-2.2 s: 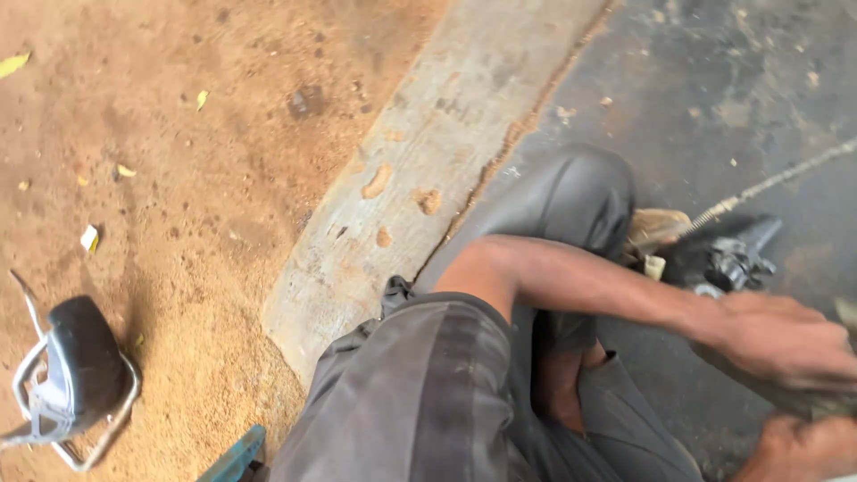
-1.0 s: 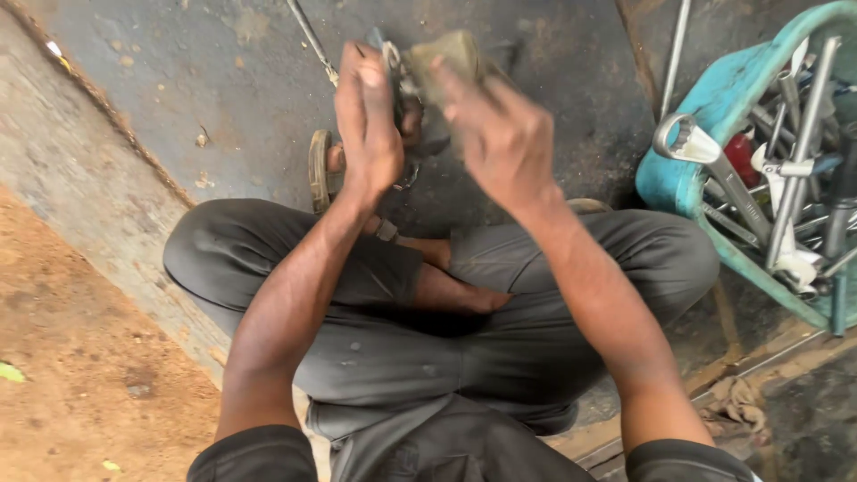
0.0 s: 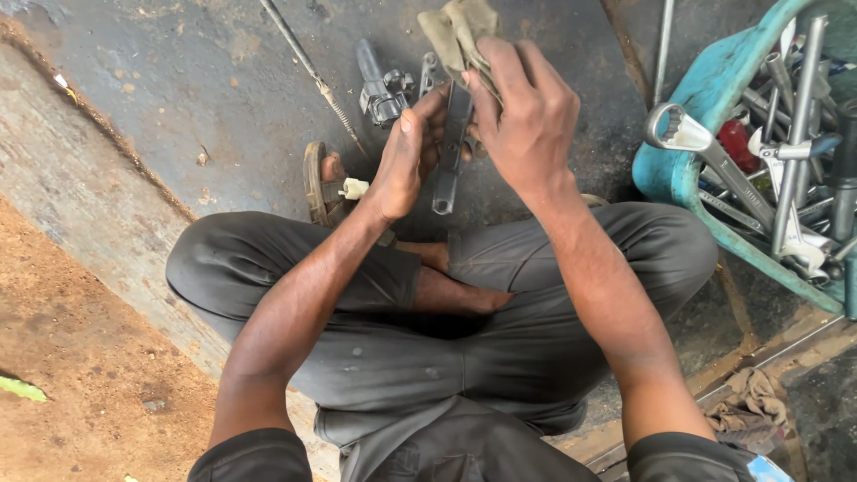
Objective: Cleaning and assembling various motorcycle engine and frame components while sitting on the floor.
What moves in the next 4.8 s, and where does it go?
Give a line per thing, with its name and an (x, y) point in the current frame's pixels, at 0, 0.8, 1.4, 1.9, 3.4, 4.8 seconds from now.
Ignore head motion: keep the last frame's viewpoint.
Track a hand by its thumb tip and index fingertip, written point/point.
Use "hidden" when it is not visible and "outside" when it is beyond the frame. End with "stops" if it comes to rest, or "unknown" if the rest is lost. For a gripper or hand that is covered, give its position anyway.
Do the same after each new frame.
black metal frame bracket: (447, 141) (415, 117) (386, 96) (436, 78) (437, 102) (445, 50)
olive cleaning rag: (459, 37) (453, 62) (446, 71) (550, 69) (480, 87) (536, 47)
left hand: (401, 113)/(468, 84) (330, 112)/(444, 76) (353, 101)/(392, 101) (406, 107)/(385, 105) (394, 172)/(392, 94) (343, 63)/(410, 64)
right hand: (464, 74)/(480, 54) (435, 126)/(454, 123) (479, 114)/(493, 108) (586, 63)/(594, 45) (493, 63)/(495, 30) (563, 49)/(572, 8)

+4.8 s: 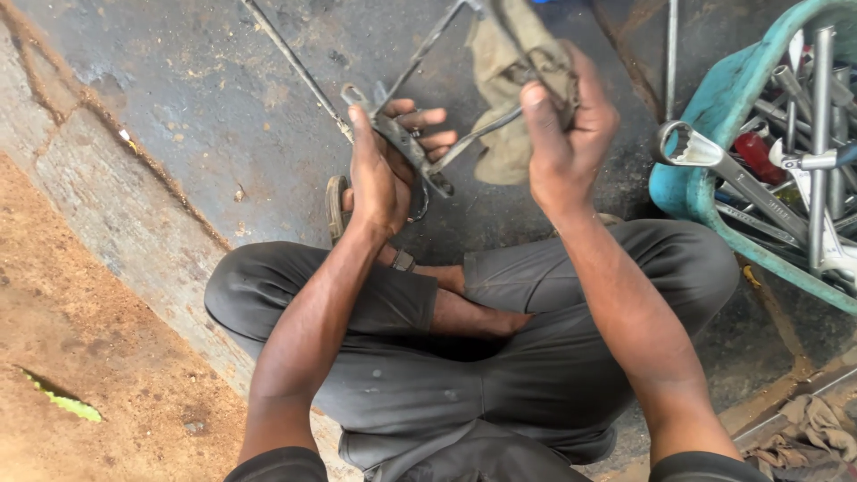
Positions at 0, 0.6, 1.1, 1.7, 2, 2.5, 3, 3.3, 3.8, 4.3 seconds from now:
black metal frame bracket: (442, 94) (456, 136) (380, 210) (417, 223) (363, 233) (341, 184) (337, 173) (334, 169) (327, 162) (349, 171)
olive cleaning rag: (516, 87) (620, 92) (526, 89) (438, 113) (502, 93) (494, 111) (422, 132) (474, 114) (451, 116) (496, 123)
left hand: (352, 114)/(413, 108) (349, 122)/(395, 124) (373, 118)/(428, 155) (412, 134)/(440, 169) (406, 139)/(439, 189) (393, 116)/(444, 141) (384, 122)/(424, 128) (367, 110)/(431, 133) (374, 109)/(435, 113) (374, 105)/(430, 99)
right hand: (538, 87)/(546, 51) (721, 40)/(689, 56) (568, 81)/(555, 62) (443, 136)/(429, 129) (523, 61)/(514, 40) (500, 105)/(505, 89) (413, 172)/(405, 147) (474, 120)/(474, 118) (442, 157)/(436, 140) (493, 127)/(489, 107)

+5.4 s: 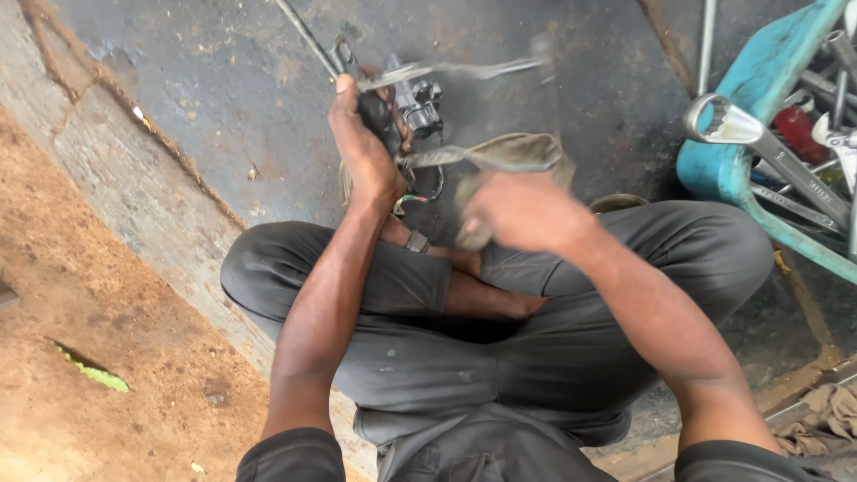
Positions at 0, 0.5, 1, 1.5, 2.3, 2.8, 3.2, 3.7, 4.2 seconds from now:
black metal frame bracket: (449, 107) (515, 147) (485, 108) (430, 71) (447, 87) (451, 83) (450, 84) (396, 82) (413, 81)
olive cleaning rag: (516, 167) (451, 211) (444, 207) (480, 161) (474, 162) (467, 127) (467, 131) (450, 116) (454, 147)
left hand: (339, 81)/(381, 90) (415, 121)/(423, 121) (408, 104)/(407, 113) (378, 92)/(379, 88) (418, 107)/(408, 140) (421, 110)/(414, 129) (403, 108)/(413, 126) (307, 91)/(349, 131) (317, 91)/(356, 128)
right hand: (477, 217)/(473, 212) (449, 165)/(438, 160) (433, 178)/(425, 154) (483, 93)/(490, 78) (469, 97)/(474, 84) (463, 116)/(463, 107) (451, 123)/(457, 104) (413, 173)/(412, 126) (439, 149)/(432, 121)

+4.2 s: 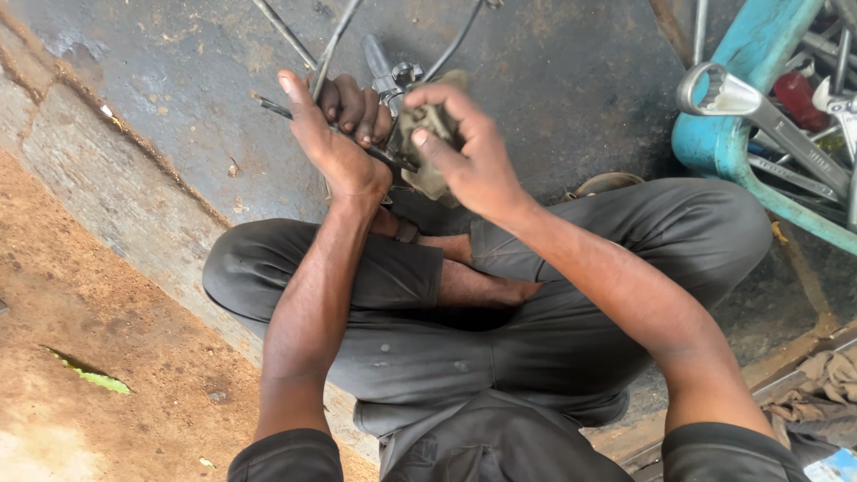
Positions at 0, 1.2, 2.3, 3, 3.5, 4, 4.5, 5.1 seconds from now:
black metal frame bracket: (382, 67) (391, 80) (375, 81) (391, 73) (402, 77) (460, 86) (426, 85) (447, 69)
olive cleaning rag: (431, 134) (455, 80) (430, 109) (432, 116) (441, 121) (423, 93) (471, 79) (431, 76)
left hand: (279, 85)/(327, 120) (290, 81)/(341, 120) (261, 93)/(314, 126) (331, 107)/(352, 124) (332, 146)/(367, 128) (400, 146)/(405, 142) (392, 155)/(381, 143) (365, 137)/(375, 127)
right hand: (416, 136)/(407, 108) (443, 93)/(438, 73) (412, 147)/(412, 129) (417, 155)/(407, 136) (434, 154)/(420, 114) (420, 145)/(387, 116) (467, 64)/(489, 9) (414, 105)/(409, 61)

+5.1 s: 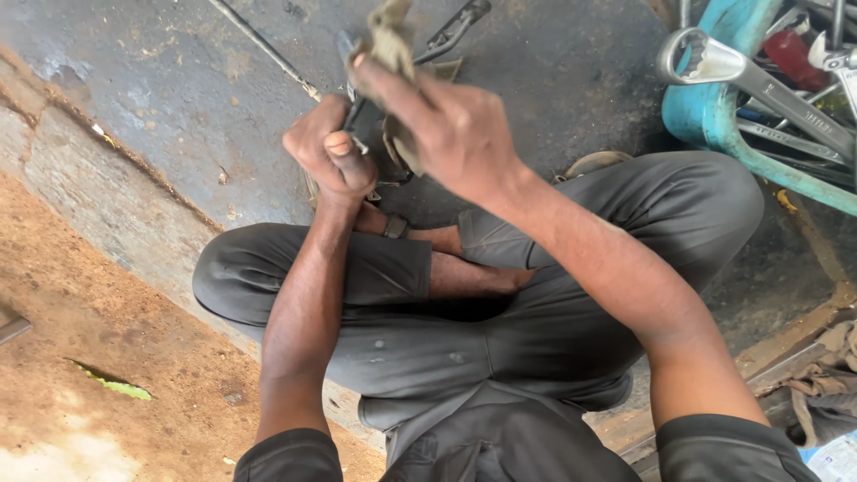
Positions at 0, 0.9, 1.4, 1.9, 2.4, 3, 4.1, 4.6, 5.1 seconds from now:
black metal frame bracket: (418, 64) (383, 74) (395, 49) (376, 72) (382, 80) (438, 91) (474, 118) (433, 103) (441, 97)
olive cleaning rag: (399, 74) (425, 86) (450, 77) (503, 65) (711, 9) (438, 74) (453, 59) (445, 78) (433, 60)
left hand: (338, 142)/(355, 129) (296, 110)/(358, 121) (390, 88)/(366, 56) (314, 61)/(356, 61) (312, 63)/(367, 59) (317, 65)/(383, 77) (355, 77)/(400, 51) (301, 73)/(389, 51) (306, 72)/(396, 53)
right hand: (387, 105)/(372, 61) (437, 40)/(414, 16) (486, 18)/outside outside/(591, 21) outside/(562, 5) (394, 105)/(384, 72) (402, 91)/(393, 79) (474, 35)/(472, 12) (423, 68)/(404, 64)

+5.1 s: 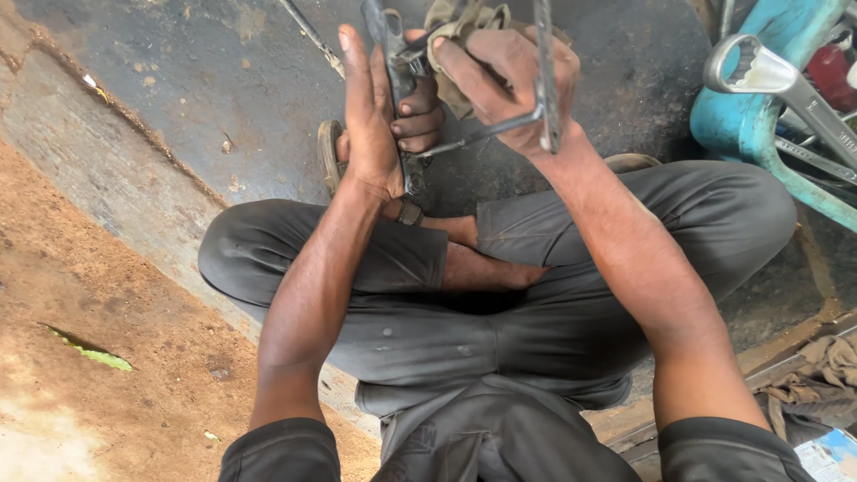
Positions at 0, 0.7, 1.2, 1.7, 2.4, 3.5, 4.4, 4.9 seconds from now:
black metal frame bracket: (469, 87) (483, 89) (491, 90) (484, 102) (478, 99) (480, 103) (485, 107) (481, 110)
olive cleaning rag: (466, 47) (479, 44) (492, 42) (491, 43) (498, 40) (496, 45) (491, 41) (491, 40)
left hand: (332, 45)/(425, 36) (368, 64)/(418, 111) (380, 59)/(406, 44) (369, 61)/(421, 70) (367, 65)/(409, 58) (364, 58)/(420, 63) (392, 76)/(407, 34) (376, 79)/(406, 31)
right hand: (453, 55)/(437, 48) (422, 89)/(397, 70) (430, 74)/(413, 32) (430, 81)/(417, 49) (430, 80)/(420, 67) (418, 93)/(410, 59) (435, 100)/(429, 94) (433, 115)/(420, 98)

